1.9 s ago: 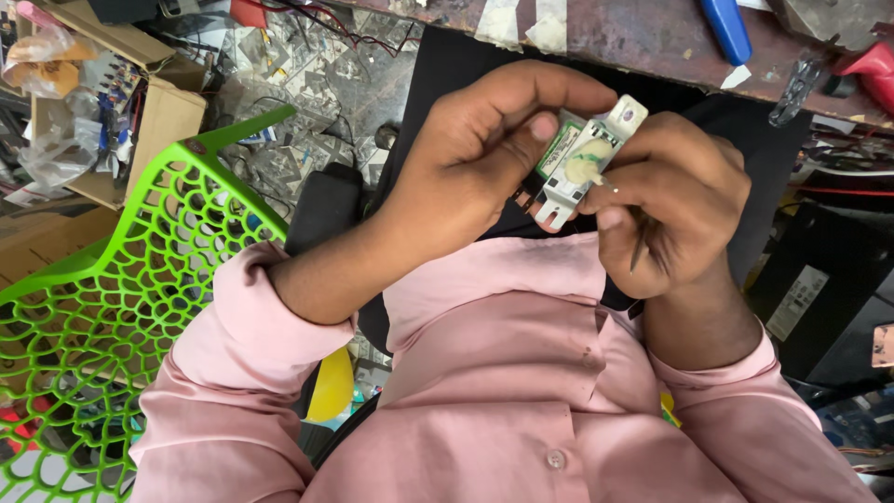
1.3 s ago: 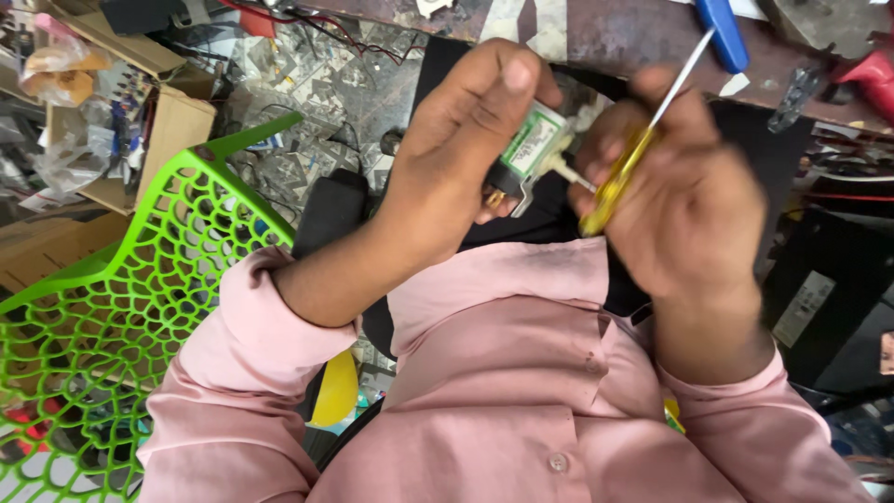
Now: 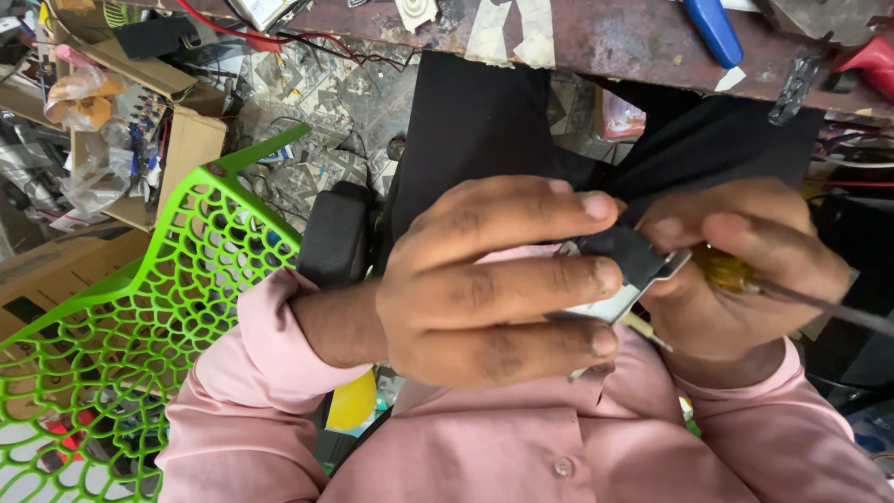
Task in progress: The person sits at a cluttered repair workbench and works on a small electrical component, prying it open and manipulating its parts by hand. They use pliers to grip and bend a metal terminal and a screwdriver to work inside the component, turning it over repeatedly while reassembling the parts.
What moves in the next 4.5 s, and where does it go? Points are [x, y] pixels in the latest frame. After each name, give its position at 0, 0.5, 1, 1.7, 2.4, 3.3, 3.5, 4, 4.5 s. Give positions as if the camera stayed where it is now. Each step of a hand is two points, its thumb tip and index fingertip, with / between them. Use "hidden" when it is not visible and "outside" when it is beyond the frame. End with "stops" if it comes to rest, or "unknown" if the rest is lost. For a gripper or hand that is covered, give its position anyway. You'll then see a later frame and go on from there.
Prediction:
small black and metal thermostat switch: [622, 277] [603, 231] [555, 178] [554, 205] [481, 190] [482, 219] stops
yellow-handled screwdriver: [765, 285] [798, 254] hidden hidden hidden hidden hidden hidden hidden
blue-handled cutting pliers: [712, 24] [712, 24] [712, 24] outside [631, 252] [621, 265] [620, 268] [603, 270] [612, 267]
left hand: [582, 348]/[607, 331] [567, 265]/[593, 170] [517, 160]/[556, 113] [524, 193]/[545, 155] [483, 230]/[432, 228] [484, 260]/[424, 281] [484, 247]/[429, 280] [464, 236]/[434, 266] [493, 268]/[430, 262]
right hand: [635, 265]/[726, 220] [653, 220]/[737, 161] unknown

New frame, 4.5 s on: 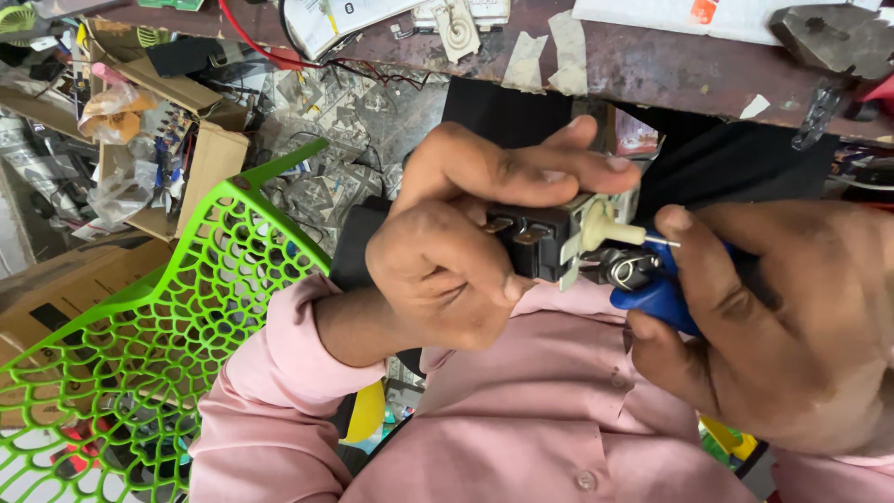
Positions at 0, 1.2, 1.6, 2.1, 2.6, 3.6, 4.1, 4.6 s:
small black and metal thermostat switch: [556, 236] [563, 237] [563, 251] [569, 262] [580, 256] [607, 273] [567, 201] [526, 138]
blue-handled cutting pliers: [662, 284] [664, 277] [666, 281] [666, 293] [677, 291] [706, 310] [689, 22] [660, 45]
left hand: [562, 282]/[504, 275] [564, 282]/[515, 274] [549, 308]/[533, 270] [553, 325]/[524, 299] [567, 311]/[524, 293] [549, 246]/[546, 230] [547, 139]/[588, 132] [551, 163]/[544, 92]
right hand: [631, 299]/[666, 213] [623, 301]/[665, 220] [626, 301]/[656, 222] [634, 324]/[653, 236] [628, 301]/[661, 229] [680, 334]/[741, 224] [743, 61]/outside [842, 36]/outside

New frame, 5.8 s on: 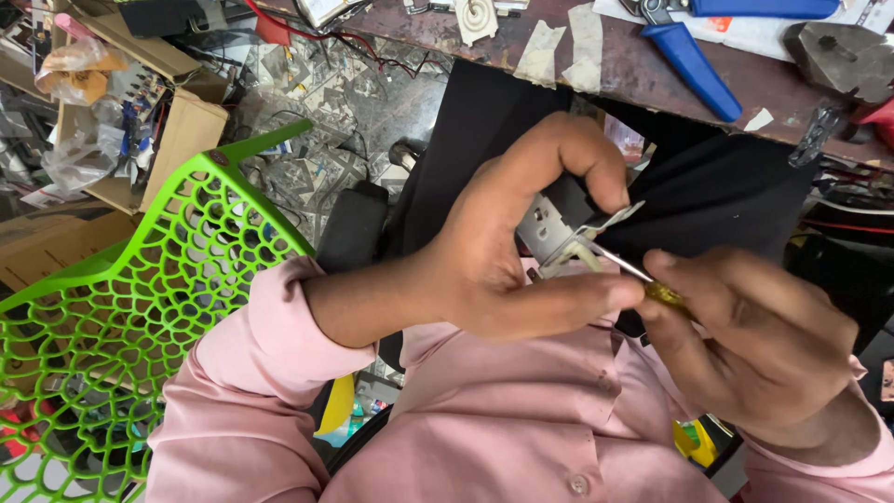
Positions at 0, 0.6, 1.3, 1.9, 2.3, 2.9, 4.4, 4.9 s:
small black and metal thermostat switch: [566, 228] [561, 258] [574, 248] [592, 267] [580, 269] [587, 282] [529, 177] [545, 187]
yellow-handled screwdriver: [651, 284] hidden hidden hidden [639, 301] [638, 317] outside outside
left hand: [623, 299]/[605, 207] [627, 293]/[597, 246] [633, 288]/[601, 243] [643, 316]/[628, 264] [624, 336]/[613, 263] [589, 315]/[624, 271] [542, 181]/[544, 150] [551, 170]/[562, 150]
right hand: [641, 296]/[666, 257] [625, 322]/[621, 279] [630, 291]/[629, 267] [637, 316]/[641, 289] [637, 320]/[650, 283] [646, 338]/[650, 299] outside outside

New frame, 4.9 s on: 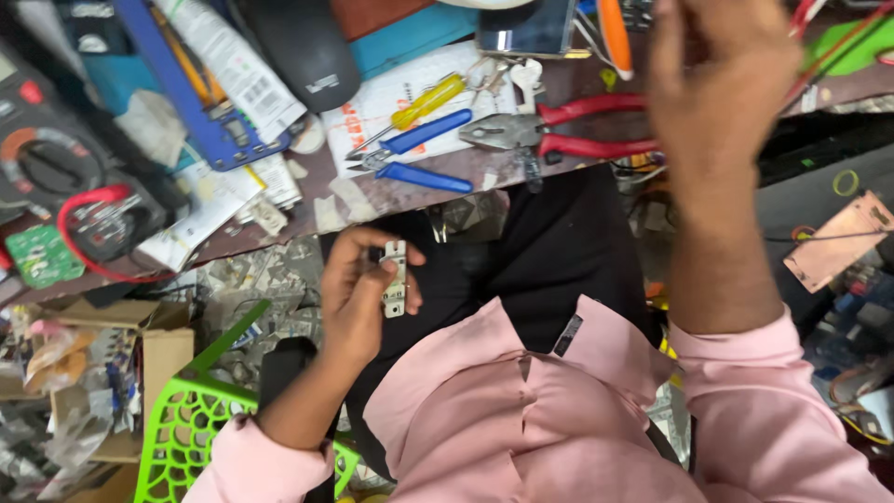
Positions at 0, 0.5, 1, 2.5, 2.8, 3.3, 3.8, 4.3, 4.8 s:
small black and metal thermostat switch: [393, 277] [413, 287] [382, 289] [340, 321] [347, 316] [344, 321] [349, 322] [348, 305] [390, 287]
bent-tip metal tweezers: hidden hidden hidden [477, 298] [481, 293] [485, 304] [483, 315] [540, 194] [648, 75]
left hand: [390, 264]/[390, 247] [395, 259]/[414, 247] [338, 221]/[385, 251] [280, 318]/[337, 281] [294, 326]/[337, 289] [296, 338]/[333, 296] [303, 338]/[336, 302] [287, 310]/[329, 290] [357, 245]/[385, 257]
right hand: [669, 33]/[664, 12] [622, 57]/[615, 18] [627, 115]/[637, 93] [466, 297]/[511, 264] [462, 295]/[516, 265] [452, 294]/[505, 278] [445, 295]/[501, 287] [587, 168]/[573, 174] [657, 93]/[669, 55]

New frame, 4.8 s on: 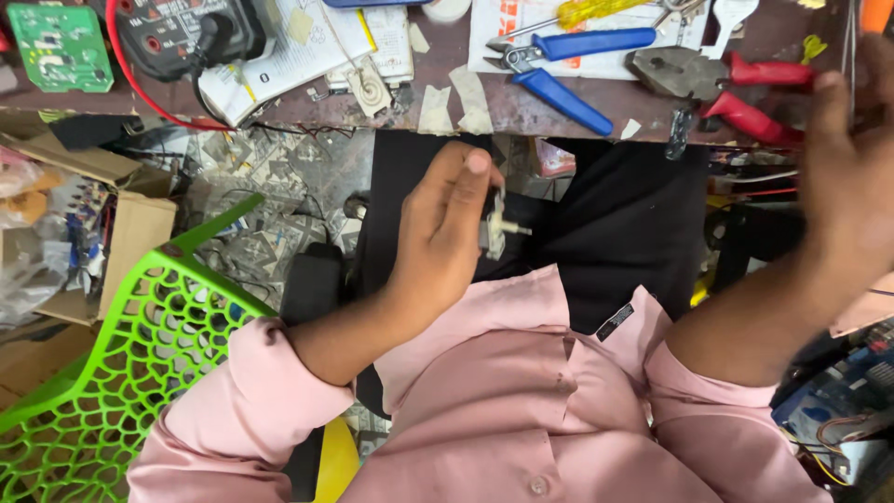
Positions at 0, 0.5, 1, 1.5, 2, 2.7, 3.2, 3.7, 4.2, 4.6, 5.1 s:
small black and metal thermostat switch: [493, 224] [483, 169] [473, 174] [484, 248] [481, 259] [473, 294] [476, 343] [472, 355] [423, 325] [403, 312] [464, 346]
yellow-handled screwdriver: [576, 13] [576, 13] [693, 94] [598, 253] [585, 279] [569, 314] hidden hidden hidden [494, 320] hidden
bent-tip metal tweezers: [851, 63] [851, 102] hidden hidden hidden hidden hidden hidden hidden hidden hidden
left hand: [477, 162]/[491, 186] [511, 180]/[494, 137] [537, 193]/[493, 160] [561, 263]/[501, 221] [557, 278]/[506, 241] [541, 299]/[481, 280] [544, 339]/[488, 325] [551, 359]/[479, 345] [314, 379]/[439, 304] [257, 365]/[410, 282] [296, 344]/[464, 307]
right hand: [837, 90]/[871, 48] [686, 55]/[690, 4] [670, 130]/[678, 106] [614, 266]/[597, 230] [602, 296]/[572, 258] [580, 331]/[545, 292] [571, 353]/[541, 333] [538, 367]/[522, 335] [515, 352]/[482, 312] [503, 338]/[466, 294] [536, 350]/[501, 295]

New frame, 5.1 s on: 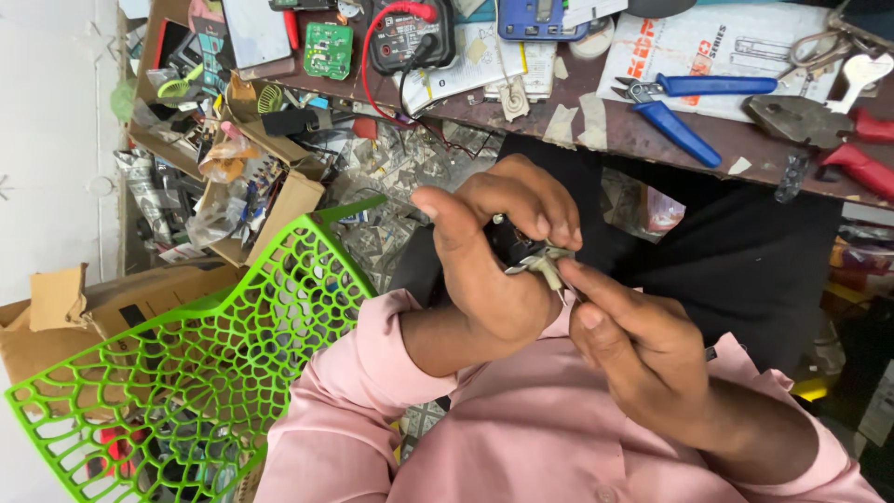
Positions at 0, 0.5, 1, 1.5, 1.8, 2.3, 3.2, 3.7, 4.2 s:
small black and metal thermostat switch: [528, 254] [610, 283] [621, 265] [604, 266] [604, 267] [596, 257] [605, 273] [605, 278] [616, 276]
left hand: [422, 213]/[534, 234] [559, 230]/[608, 258] [554, 201]/[614, 245] [523, 207]/[591, 249] [537, 200]/[595, 251] [537, 188]/[593, 243] [551, 215]/[598, 252] [561, 222]/[600, 250] [571, 234]/[608, 246]
right hand: [588, 317]/[568, 264] [632, 324]/[622, 277] [631, 299]/[631, 265] [626, 302]/[623, 270] [630, 307]/[624, 273] [626, 300]/[620, 263] [633, 305]/[628, 275] [632, 311]/[628, 275] [638, 313]/[655, 279]

